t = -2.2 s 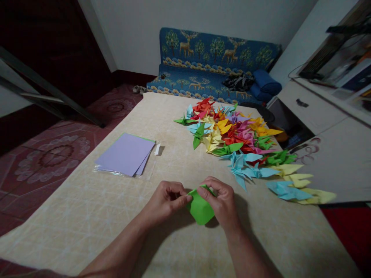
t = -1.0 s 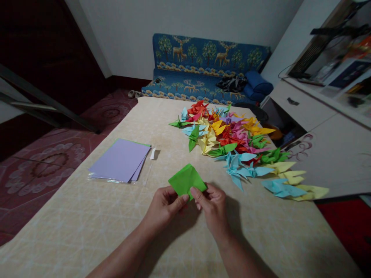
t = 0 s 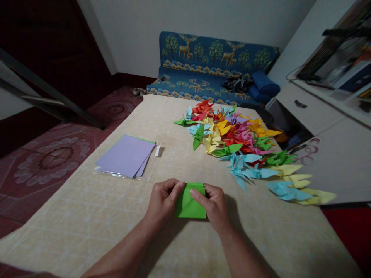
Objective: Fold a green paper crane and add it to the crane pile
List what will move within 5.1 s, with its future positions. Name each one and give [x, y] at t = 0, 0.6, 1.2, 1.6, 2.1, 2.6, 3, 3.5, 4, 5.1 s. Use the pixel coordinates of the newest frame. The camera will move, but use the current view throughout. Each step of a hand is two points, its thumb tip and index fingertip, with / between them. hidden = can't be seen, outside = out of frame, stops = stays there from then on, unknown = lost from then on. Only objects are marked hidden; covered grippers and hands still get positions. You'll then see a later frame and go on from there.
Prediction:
folded green origami paper: [192, 201] [197, 194] [196, 194] [190, 185] [195, 182] [197, 200] [198, 206] [200, 217] [193, 172] [194, 173]
left hand: [186, 183]/[180, 197] [191, 188]/[190, 190] [191, 187]/[190, 180] [185, 184]/[187, 185] [185, 180]/[184, 183] [192, 191]/[186, 199] [190, 199]/[182, 209] [192, 201]/[183, 216] [187, 179]/[183, 190] [187, 182]/[180, 175]
right hand: [192, 191]/[193, 198] [204, 182]/[211, 200] [203, 179]/[204, 196] [205, 182]/[205, 167] [201, 183]/[205, 192] [197, 185]/[198, 191] [194, 197]/[197, 192] [195, 196]/[199, 201] [190, 190]/[190, 183] [202, 179]/[206, 174]

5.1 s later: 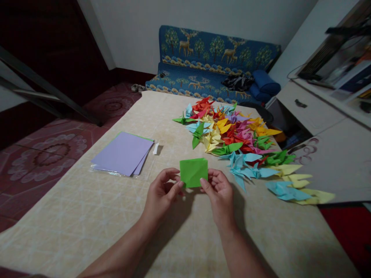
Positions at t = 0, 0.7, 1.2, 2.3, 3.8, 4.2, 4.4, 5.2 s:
folded green origami paper: [194, 172] [194, 171] [193, 173] [192, 184] [197, 185] [189, 174] [187, 171] [188, 179]
left hand: [186, 182]/[179, 174] [185, 182]/[177, 176] [184, 180]/[179, 174] [179, 175]/[178, 179] [197, 192]/[192, 196] [186, 179]/[188, 181] [183, 176]/[186, 179] [181, 187]/[185, 178]
right hand: [201, 178]/[205, 174] [199, 180]/[203, 179] [198, 181]/[201, 177] [197, 183]/[197, 186] [202, 180]/[206, 166] [197, 184]/[208, 164] [192, 188]/[194, 174] [196, 188]/[192, 183]

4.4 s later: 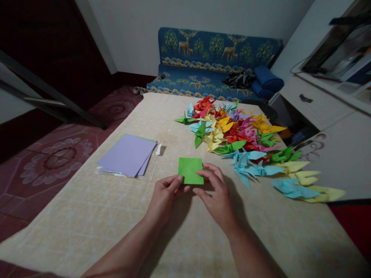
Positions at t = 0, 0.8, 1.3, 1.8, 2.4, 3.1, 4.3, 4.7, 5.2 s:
folded green origami paper: [191, 171] [192, 179] [194, 179] [194, 180] [194, 180] [195, 180] [192, 173] [188, 174] [189, 183]
left hand: [187, 176]/[190, 179] [185, 187]/[189, 178] [189, 188]/[192, 189] [187, 182]/[189, 184] [188, 179]/[187, 181] [188, 177]/[187, 180] [193, 179]/[184, 164] [194, 178]/[190, 177] [188, 174]/[182, 187]
right hand: [196, 187]/[198, 173] [200, 187]/[196, 182] [208, 189]/[203, 186] [207, 187]/[204, 189] [205, 187]/[205, 190] [207, 187]/[206, 190] [194, 182]/[198, 182] [191, 184]/[197, 189] [188, 186]/[190, 185]

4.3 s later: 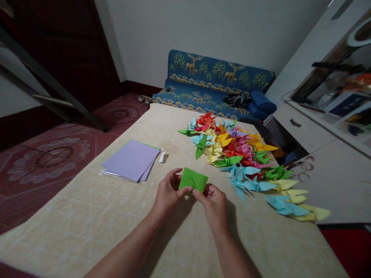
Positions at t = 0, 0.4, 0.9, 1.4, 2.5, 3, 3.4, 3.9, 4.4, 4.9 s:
folded green origami paper: [192, 181] [189, 183] [189, 191] [196, 202] [199, 205] stops
left hand: [193, 188]/[185, 172] [195, 187]/[190, 186] [189, 182]/[183, 194] [195, 197]/[192, 189] [189, 210]/[194, 208] [191, 217]/[194, 208] [192, 217]/[194, 207] [194, 216]/[194, 207] [191, 210]/[194, 208] [192, 216]/[194, 207]
right hand: [195, 190]/[197, 191] [192, 193]/[196, 198] [189, 194]/[190, 194] [205, 193]/[208, 199] [208, 222]/[201, 215] [208, 218]/[203, 214] [207, 222]/[204, 213] [207, 222]/[203, 210] [208, 213]/[204, 210] [206, 217]/[205, 220]

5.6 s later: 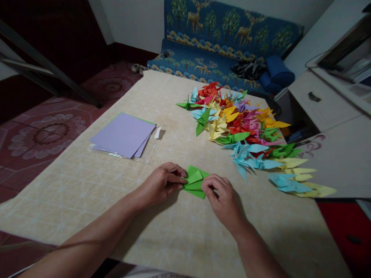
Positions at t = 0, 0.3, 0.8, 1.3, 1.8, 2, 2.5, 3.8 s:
left hand: [183, 186]/[190, 185] [185, 185]/[187, 188] [186, 186]/[187, 188] [186, 185]/[187, 188] [188, 185]/[189, 184] [189, 184]/[195, 181] [194, 186]/[196, 183] [195, 188]/[199, 187]

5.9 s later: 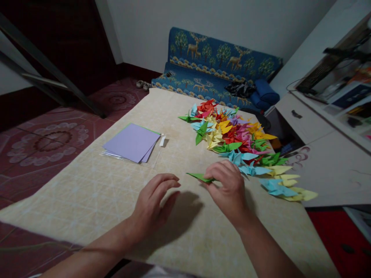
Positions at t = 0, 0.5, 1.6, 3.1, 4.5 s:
folded green origami paper: [201, 178] [194, 195] [197, 189] [197, 185] [199, 168]
left hand: [174, 194]/[181, 188] [183, 215]/[191, 204] [184, 191]/[188, 193] [186, 185]/[185, 188] [199, 163]/[196, 161]
right hand: [205, 180]/[204, 184] [199, 213]/[197, 199] [204, 204]/[199, 204] [206, 196]/[206, 188] [201, 162]/[204, 154]

